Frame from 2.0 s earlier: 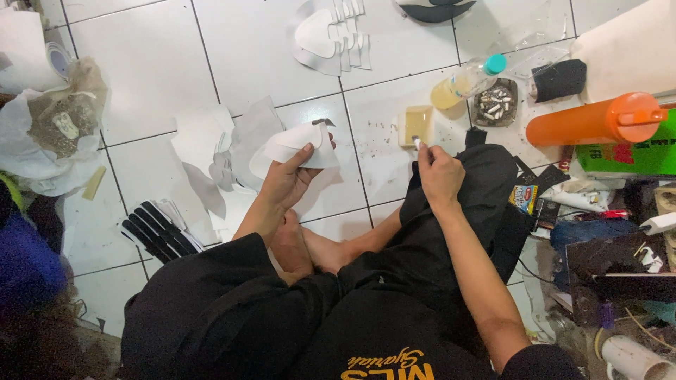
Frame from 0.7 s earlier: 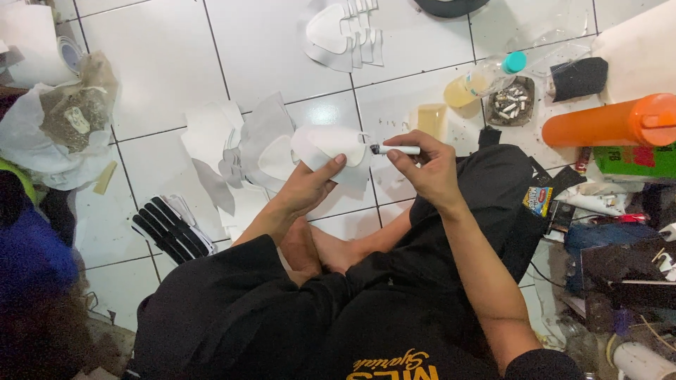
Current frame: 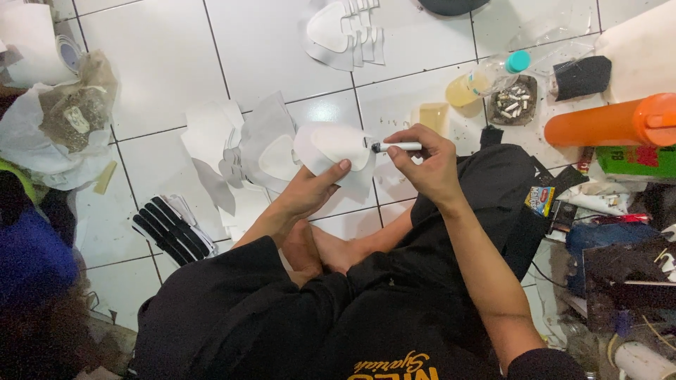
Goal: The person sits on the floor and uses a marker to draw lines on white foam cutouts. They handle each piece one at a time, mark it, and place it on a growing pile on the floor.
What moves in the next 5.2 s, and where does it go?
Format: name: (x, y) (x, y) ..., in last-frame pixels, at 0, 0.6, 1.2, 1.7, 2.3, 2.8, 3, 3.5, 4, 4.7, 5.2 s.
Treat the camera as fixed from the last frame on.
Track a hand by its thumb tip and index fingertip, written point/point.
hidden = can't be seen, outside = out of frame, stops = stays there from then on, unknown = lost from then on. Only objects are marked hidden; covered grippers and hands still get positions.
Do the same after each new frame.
white marker with dark tip: (398, 147) (389, 154) (385, 154) (378, 172) (379, 173) (385, 164) (392, 156) (406, 136) (426, 140) (431, 127) (421, 117)
white foam cutout: (333, 151) (329, 152) (325, 148) (319, 147) (319, 147) (328, 155) (327, 154) (328, 152) outside (318, 24) (317, 27)
left hand: (349, 163)/(349, 140) (356, 164)/(348, 136) (353, 158)/(341, 134) (345, 155)/(331, 137) (345, 157)/(330, 137) (353, 164)/(343, 143) (351, 166)/(343, 145) (352, 167)/(348, 144) (300, 2)/(300, 2) (325, 44)/(318, 53) (287, 111)/(287, 109)
right hand: (385, 148)/(387, 141) (377, 158)/(378, 150) (373, 157)/(373, 149) (366, 177)/(364, 168) (367, 177)/(364, 170) (374, 165)/(372, 158) (380, 159)/(378, 150) (393, 139)/(394, 130) (420, 141)/(418, 135) (423, 126)/(426, 123) (417, 118)/(420, 115)

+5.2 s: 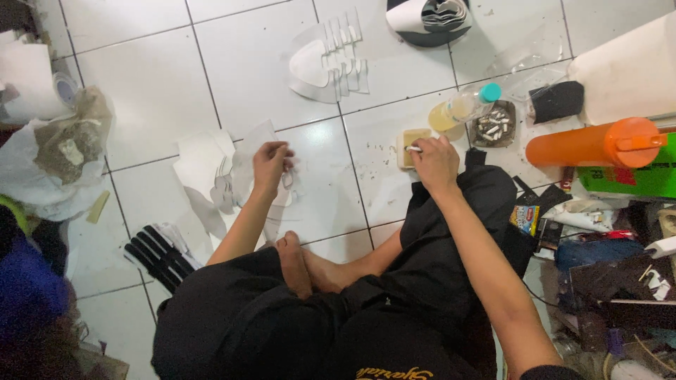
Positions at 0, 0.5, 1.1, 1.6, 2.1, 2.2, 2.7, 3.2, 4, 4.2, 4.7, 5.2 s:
white marker with dark tip: (415, 149) (418, 168) (413, 172) (410, 178) (402, 200) (396, 204) (396, 203) (387, 219) (393, 238) (390, 242) (401, 225) (391, 209)
white foam cutout: (254, 164) (254, 164) (272, 172) (278, 180) (338, 230) (337, 238) (343, 248) (342, 237) (326, 245) (327, 243) (324, 255) (326, 253)
left hand: (285, 147)/(285, 144) (269, 165)/(255, 149) (278, 164)/(262, 154) (279, 175)/(276, 170) (347, 204)/(356, 203) (349, 204)/(358, 205) (353, 214)/(360, 212) (347, 200)/(351, 204) (335, 183)/(343, 188) (334, 182)/(342, 187) (343, 195)/(348, 202) (348, 195)/(351, 209)
right hand: (411, 150)/(414, 147) (411, 170)/(419, 169) (421, 175)/(418, 188) (412, 177)/(414, 181) (390, 205)/(392, 192) (384, 207)/(385, 196) (379, 203)/(381, 198) (371, 222)/(373, 214) (378, 241)/(376, 234) (371, 244)/(369, 239) (384, 225)/(387, 219) (374, 209)/(374, 204)

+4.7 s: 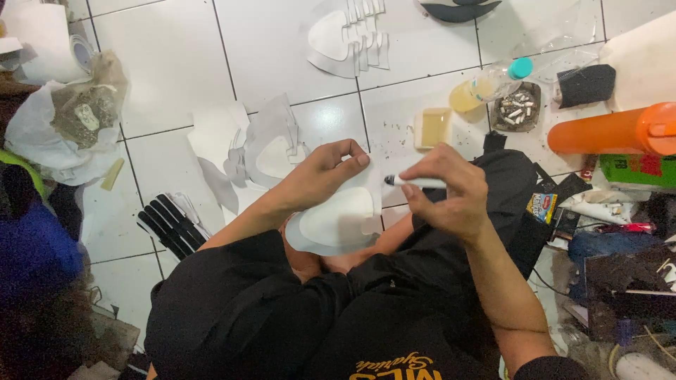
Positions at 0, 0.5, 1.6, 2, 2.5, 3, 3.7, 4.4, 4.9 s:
white marker with dark tip: (416, 183) (406, 168) (402, 241) (393, 219) (378, 182) (399, 148) (385, 149) (384, 153) (421, 129)
white foam cutout: (336, 214) (338, 212) (329, 188) (325, 160) (328, 139) (329, 140) (333, 148) stops
left hand: (357, 156)/(361, 166) (362, 157)/(364, 173) (340, 117)/(346, 130) (297, 104)/(322, 112) (353, 146)/(359, 123) (353, 153)/(346, 129) (355, 157)/(349, 136) (359, 158)/(350, 135) (353, 161)/(348, 140)
right hand: (399, 182)/(402, 176) (389, 168)/(390, 162) (395, 253)/(395, 250) (387, 229)/(383, 223) (369, 189)/(363, 182) (383, 149)/(385, 139) (389, 151)/(377, 152) (386, 157)/(378, 154) (416, 134)/(409, 126)

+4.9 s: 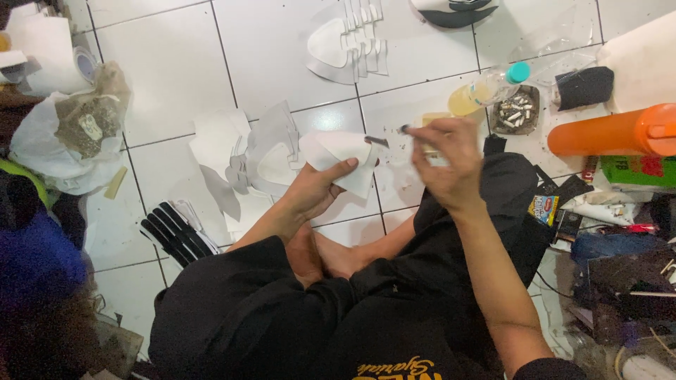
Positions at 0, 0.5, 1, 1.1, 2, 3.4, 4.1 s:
white marker with dark tip: (420, 134) (436, 135) (448, 136) (440, 152) (408, 154) (389, 185) (382, 191)
white foam cutout: (338, 154) (332, 145) (334, 140) (330, 136) (343, 153) stops
left hand: (354, 166)/(349, 145) (351, 156)/(340, 132) (329, 140)/(340, 126) (330, 140)/(337, 122) (363, 168)/(355, 133) (359, 159)/(348, 140) (358, 160)/(348, 140)
right hand: (416, 139)/(409, 131) (434, 138)/(433, 133) (443, 136)/(446, 132) (433, 152)/(439, 150) (398, 158)/(400, 146) (378, 188)/(373, 179) (371, 193)/(368, 185)

